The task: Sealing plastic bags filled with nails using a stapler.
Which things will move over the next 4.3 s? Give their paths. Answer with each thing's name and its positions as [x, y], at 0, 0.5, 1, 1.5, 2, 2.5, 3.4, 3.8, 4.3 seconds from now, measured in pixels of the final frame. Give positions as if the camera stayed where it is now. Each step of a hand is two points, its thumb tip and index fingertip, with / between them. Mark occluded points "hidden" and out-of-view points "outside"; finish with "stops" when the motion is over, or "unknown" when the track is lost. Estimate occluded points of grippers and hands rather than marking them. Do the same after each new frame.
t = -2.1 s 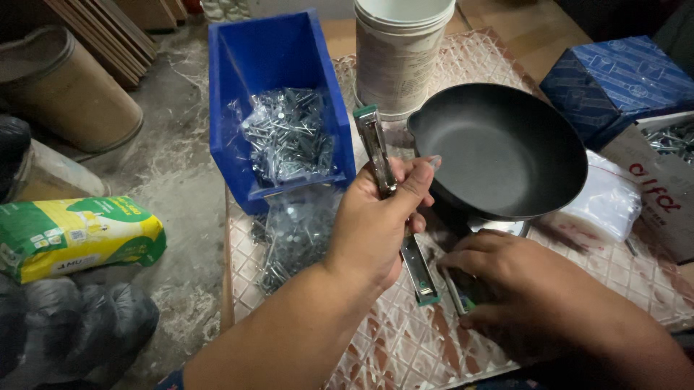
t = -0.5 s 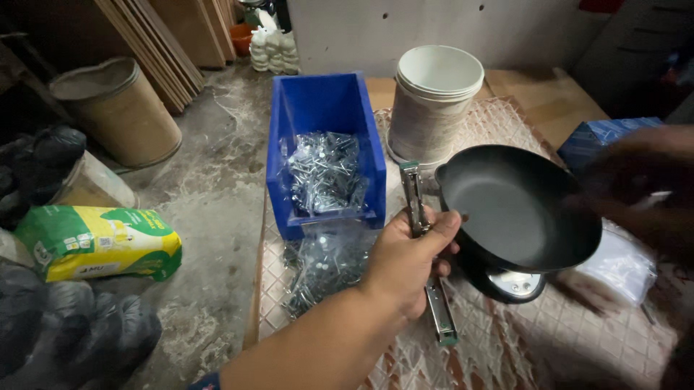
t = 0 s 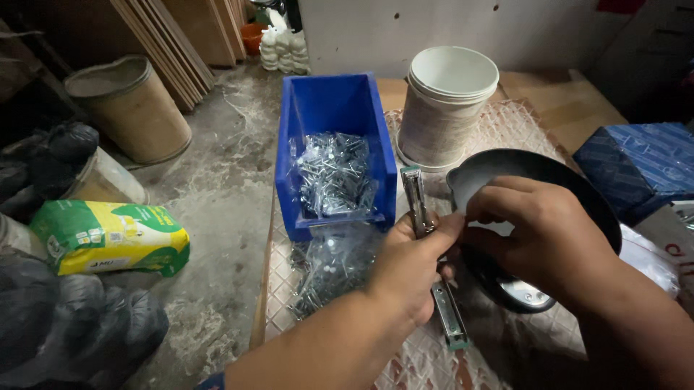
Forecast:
metal stapler with green tips: [434, 258] [443, 263] [452, 269] [455, 272] [453, 273] [454, 275] [464, 240] [460, 259] [458, 263]
strip of staples: [479, 211] [486, 203] [460, 224] [458, 230] hidden hidden hidden [476, 225] hidden
left hand: [460, 214]/[445, 222] [485, 252]/[465, 230] [496, 262]/[480, 235] [496, 267]/[479, 243] [496, 267]/[481, 242] [494, 271]/[483, 241] [449, 261]/[459, 231] [462, 253]/[477, 230] [470, 248]/[479, 230]
right hand: [467, 229]/[476, 224] [485, 209]/[488, 197] [470, 222]/[470, 220] [473, 224]/[475, 227] [472, 238]/[466, 232] [468, 231]/[466, 236] [493, 254]/[493, 249] [493, 226]/[481, 220] [485, 222]/[468, 208]

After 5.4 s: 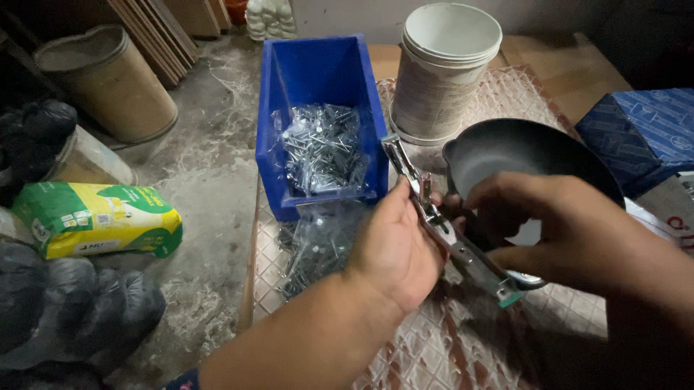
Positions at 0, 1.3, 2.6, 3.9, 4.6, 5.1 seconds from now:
metal stapler with green tips: [442, 227] [564, 152] [537, 184] [513, 187] [550, 192] [539, 197]
left hand: [402, 179]/[430, 183] [456, 197]/[462, 187] [466, 199]/[471, 184] [446, 190]/[469, 175] [413, 184]/[427, 163] [406, 179]/[420, 159]
right hand: [480, 266]/[467, 214] [623, 142]/[595, 123] [507, 179]/[554, 173] [499, 220]/[473, 169] [562, 143]/[525, 201] [551, 162]/[505, 208]

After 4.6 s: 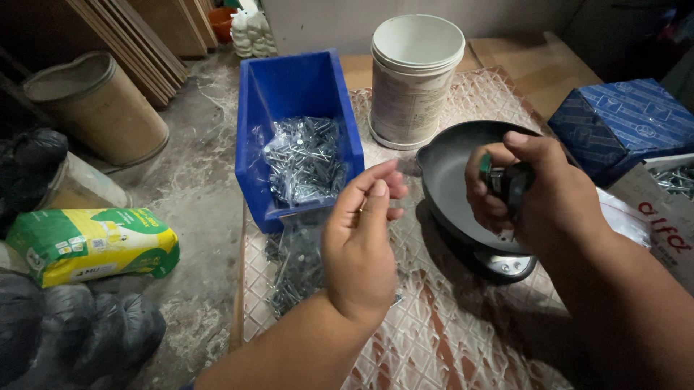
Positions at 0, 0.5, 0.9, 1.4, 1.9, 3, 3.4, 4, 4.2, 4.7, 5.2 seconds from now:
metal stapler with green tips: [503, 186] [494, 192] [425, 272] [393, 276] [407, 280] [439, 281] stops
clear plastic bag of nails: hidden [378, 293] [378, 293] [378, 293] [378, 293] [402, 257] [434, 220] [417, 222] [419, 224] [424, 222] [427, 222]
left hand: [379, 188]/[392, 167] [370, 183]/[384, 164] [328, 169]/[336, 146] [330, 168]/[341, 147] [336, 168]/[347, 149] [339, 175]/[369, 150] [421, 185]/[445, 172] [404, 177]/[424, 167] [409, 179]/[428, 170] [368, 172]/[436, 175] [424, 189]/[430, 183]
right hand: [509, 141]/[484, 197] [500, 158]/[468, 204] [428, 288]/[398, 274] [387, 296]/[389, 249] [432, 278]/[417, 268] [404, 238]/[404, 240] [442, 192]/[456, 184] [422, 202]/[422, 194] [435, 204]/[424, 196] [441, 198]/[439, 191] [438, 197]/[446, 165]

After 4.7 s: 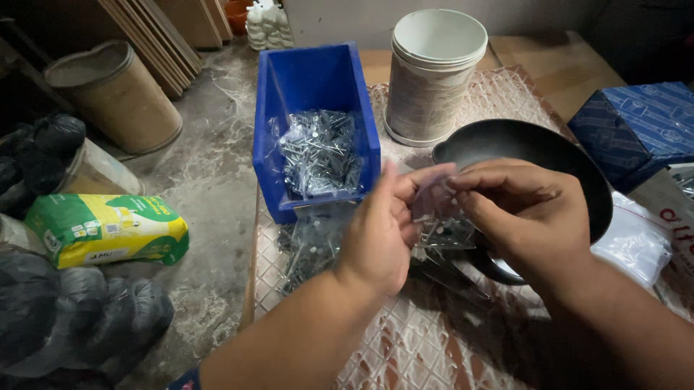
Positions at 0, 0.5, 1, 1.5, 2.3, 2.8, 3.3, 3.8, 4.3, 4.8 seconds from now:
clear plastic bag of nails: [442, 217] [445, 217] [441, 226] [445, 227] [443, 218] [445, 222] [442, 232] [440, 226] [441, 223] [434, 223]
left hand: [387, 166]/[455, 171] [443, 184]/[449, 178] [440, 192]/[440, 185] [443, 196]/[448, 201] [433, 186]/[447, 180] [444, 193]/[446, 183] [439, 199]/[444, 195] [428, 192]/[438, 192] [428, 189]/[442, 191] [424, 191]/[439, 180]
right hand: [459, 195]/[458, 187] [457, 193]/[466, 161] [449, 199]/[452, 193] [448, 201]/[446, 191] [457, 191]/[460, 186] [453, 194]/[460, 183] [462, 209]/[462, 204] [455, 202]/[453, 203] [464, 194]/[460, 202] [454, 202]/[457, 200]

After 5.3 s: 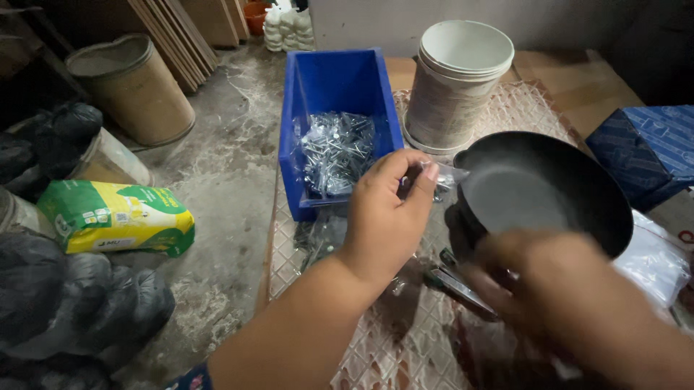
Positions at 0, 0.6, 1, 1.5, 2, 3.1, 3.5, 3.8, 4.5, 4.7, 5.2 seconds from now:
metal stapler with green tips: [461, 287] [436, 285] [500, 212] [495, 208] [497, 216] [499, 216] [497, 216] [498, 218] [463, 282] [444, 308] [442, 303]
clear plastic bag of nails: [439, 186] [446, 187] [445, 189] [444, 199] [449, 209] [453, 213] [457, 214] [456, 216] hidden hidden hidden
left hand: [432, 167]/[434, 167] [440, 173]/[440, 172] [445, 176]/[444, 171] [457, 192]/[457, 192] [460, 203]/[468, 201] [462, 224]/[473, 197] [450, 225]/[472, 197] [452, 224]/[478, 199] [338, 149]/[337, 115] [350, 154]/[358, 123] [358, 250]/[379, 235]
right hand: [465, 273]/[483, 270] [470, 318]/[438, 281] [495, 242]/[493, 196] [485, 230]/[497, 196] [485, 236]/[496, 205] [488, 230]/[499, 211] [489, 227]/[504, 213] [490, 231]/[508, 216] [455, 304]/[461, 274] [430, 347]/[468, 313] [450, 320]/[470, 304]

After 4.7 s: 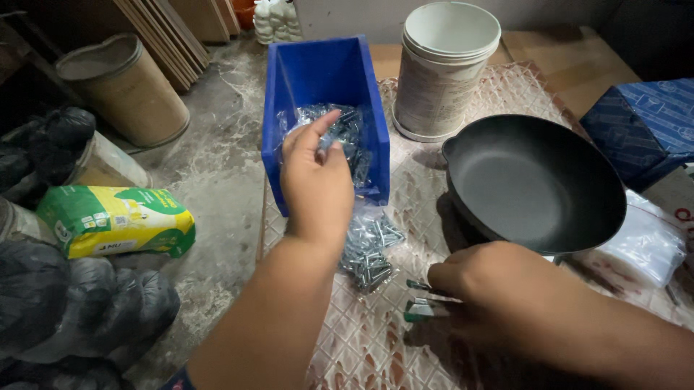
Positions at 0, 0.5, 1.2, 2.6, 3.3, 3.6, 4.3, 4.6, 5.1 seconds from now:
metal stapler with green tips: [432, 301] [431, 296] [428, 294] [462, 290] stops
clear plastic bag of nails: [371, 251] [371, 251] [380, 255] [483, 213] [469, 199] [474, 198] [476, 213] [470, 210] [456, 219]
left hand: [333, 149]/[339, 117] [345, 247]/[365, 230] [317, 244]/[344, 225] [477, 198]/[458, 153] [441, 173]/[470, 160] [441, 175]/[474, 166] [450, 184]/[463, 171] [447, 182]/[453, 168] [442, 180]/[444, 174]
right hand: [419, 341]/[457, 306] [440, 313]/[460, 295] [445, 307]/[454, 293] [442, 234]/[447, 202] [481, 192]/[493, 161] [487, 187]/[498, 174] [486, 186]/[502, 178] [474, 188]/[493, 180] [456, 209]/[457, 206]

